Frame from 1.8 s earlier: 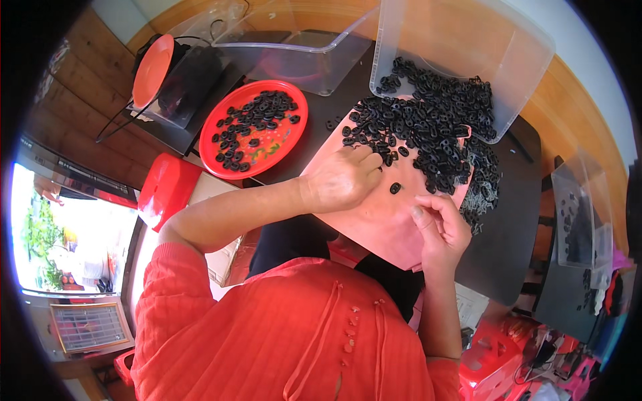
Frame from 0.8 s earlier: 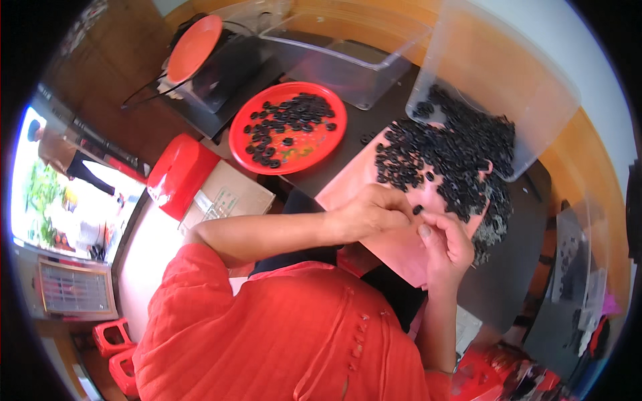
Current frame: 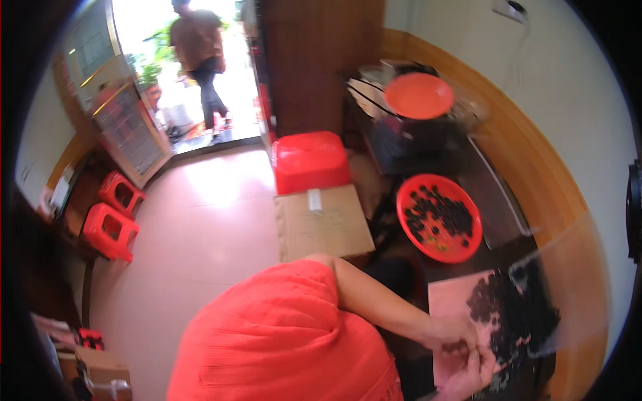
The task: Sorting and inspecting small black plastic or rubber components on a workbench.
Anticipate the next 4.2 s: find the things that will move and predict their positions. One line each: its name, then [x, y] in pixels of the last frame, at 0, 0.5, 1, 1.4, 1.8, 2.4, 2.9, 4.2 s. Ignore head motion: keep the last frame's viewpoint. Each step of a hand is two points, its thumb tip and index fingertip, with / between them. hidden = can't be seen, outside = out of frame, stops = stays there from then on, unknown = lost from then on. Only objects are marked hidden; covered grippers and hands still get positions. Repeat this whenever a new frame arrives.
left hand: [473, 349]/[468, 350] [469, 309]/[473, 308] [465, 310]/[471, 312] [467, 311]/[472, 313] [465, 318]/[470, 317] [462, 324]/[466, 322] [473, 337]/[470, 339] [469, 325]/[466, 328]
right hand: [474, 348]/[479, 342] [465, 350]/[468, 351] [465, 353]/[467, 354] [464, 354]/[467, 355] [465, 354]/[468, 355] [466, 353]/[468, 353] [476, 339]/[479, 339] [473, 331]/[475, 331]

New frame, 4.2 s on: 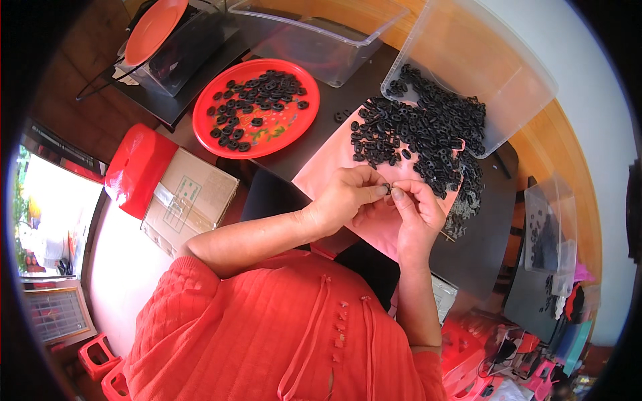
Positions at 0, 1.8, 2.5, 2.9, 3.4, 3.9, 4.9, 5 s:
black oval plastic buckle: [397, 187] [397, 187] [406, 181] [391, 179] [384, 182] [382, 187] [385, 203] [385, 203]
left hand: [384, 188]/[384, 192] [373, 185]/[374, 190] [374, 183]/[375, 188] [373, 183]/[375, 190] [376, 184]/[375, 189] [378, 199]/[382, 176] [386, 223]/[392, 199] [386, 224]/[391, 200]
right hand: [394, 190]/[397, 188] [419, 186]/[418, 180] [404, 187]/[406, 184] [395, 180]/[393, 173] [390, 186]/[388, 177] [391, 189]/[392, 181] [397, 200]/[404, 178] [398, 201]/[404, 179]

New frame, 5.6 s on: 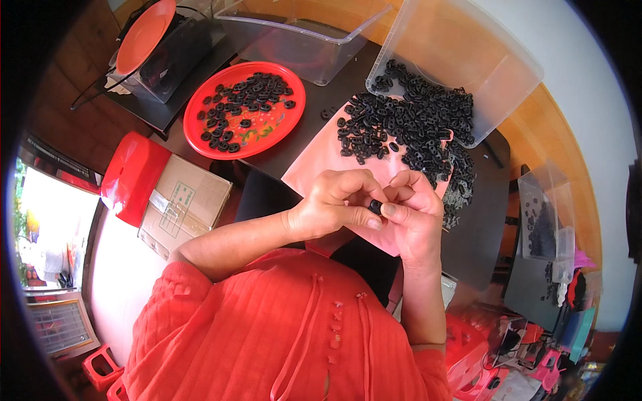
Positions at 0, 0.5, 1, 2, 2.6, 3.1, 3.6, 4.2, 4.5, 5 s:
black oval plastic buckle: [376, 208] [373, 202] [369, 200] [367, 216] [322, 155] hidden hidden hidden hidden hidden
left hand: [379, 226]/[377, 206] [377, 222]/[374, 202] [373, 222]/[373, 194] [368, 232]/[372, 213] [322, 167]/[317, 147] [355, 161]/[361, 157] [376, 157]/[379, 153] [370, 166]/[375, 160] stops
right hand: [386, 205]/[394, 180] [383, 200]/[392, 175] [385, 196]/[381, 197] [377, 211]/[374, 223] [405, 207]/[400, 214] [436, 204]/[430, 208] [435, 213]/[430, 217] stops

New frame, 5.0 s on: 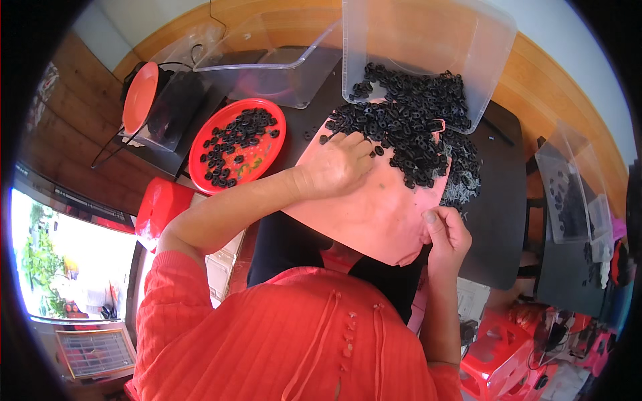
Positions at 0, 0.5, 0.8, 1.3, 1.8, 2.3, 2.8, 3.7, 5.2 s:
left hand: [361, 176]/[360, 169] [363, 175]/[365, 169] [363, 181]/[362, 174] [374, 191]/[371, 190] [367, 211]/[373, 213] [366, 153]/[367, 149] [377, 155]/[374, 151] [367, 202]/[366, 196] [359, 194]/[363, 193]
right hand: [431, 213]/[427, 219] [431, 214]/[427, 219] [432, 214]/[428, 219] [397, 196]/[397, 187] [377, 212]/[380, 206] [388, 212]/[391, 208] [392, 212]/[394, 208] [381, 190]/[380, 190] [370, 193]/[373, 190]

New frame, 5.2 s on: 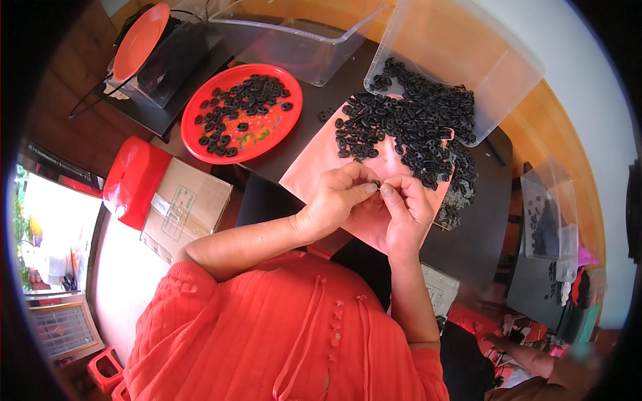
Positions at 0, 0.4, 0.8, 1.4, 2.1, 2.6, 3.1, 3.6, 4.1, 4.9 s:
small black plastic clip: [377, 185] [376, 185] [378, 186] [377, 188] [378, 191] [375, 200] [379, 197] [367, 193] [366, 187] [373, 189]
left hand: [373, 185]/[376, 185] [373, 186]/[374, 186] [376, 188]/[375, 187] [373, 191]/[374, 189] [375, 193]/[375, 192] [371, 200]/[370, 198] [371, 196]/[374, 196] [362, 186]/[363, 191] [363, 182]/[363, 189] [367, 188]/[372, 190]
right hand: [384, 187]/[387, 184] [387, 188]/[390, 185] [387, 188]/[389, 188] [386, 190]/[389, 190] [392, 193]/[395, 190] [383, 200]/[387, 200] [387, 202]/[391, 200] [378, 202]/[384, 201] [380, 199]/[387, 196] [387, 198]/[391, 193]

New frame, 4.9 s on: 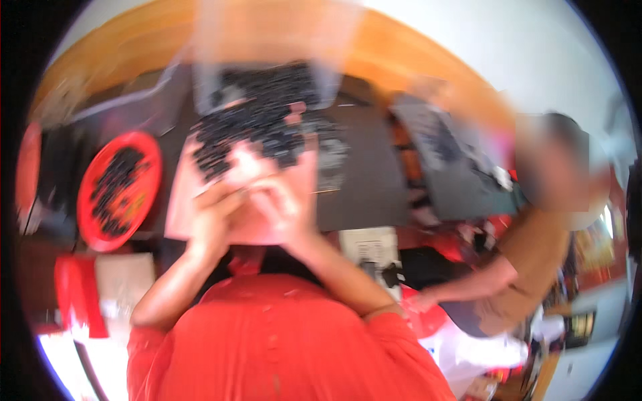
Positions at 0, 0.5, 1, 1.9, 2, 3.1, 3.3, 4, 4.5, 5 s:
small black plastic clip: [242, 196] [245, 196] [226, 194] [200, 173] [203, 156] [224, 163] [223, 166] [223, 167] [221, 161] [223, 154]
black oval plastic buckle: hidden hidden hidden [232, 181] [222, 198] [213, 221] [209, 219] [205, 221] [210, 229] [212, 217]
left hand: [236, 198]/[241, 198] [240, 197]/[244, 197] [223, 197]/[226, 197] [198, 180]/[202, 178] [196, 164]/[200, 162] [217, 165]/[225, 169] [216, 167]/[225, 170] [216, 167]/[231, 165] [213, 164]/[225, 165] [216, 159]/[223, 162]
right hand: [254, 198]/[254, 191] [252, 193]/[252, 189] [255, 175]/[257, 171] [235, 184]/[232, 176] [228, 203]/[226, 193] [220, 218]/[216, 210] [217, 218]/[211, 209] [216, 224]/[212, 213] [208, 220]/[210, 212] [222, 214]/[219, 205]

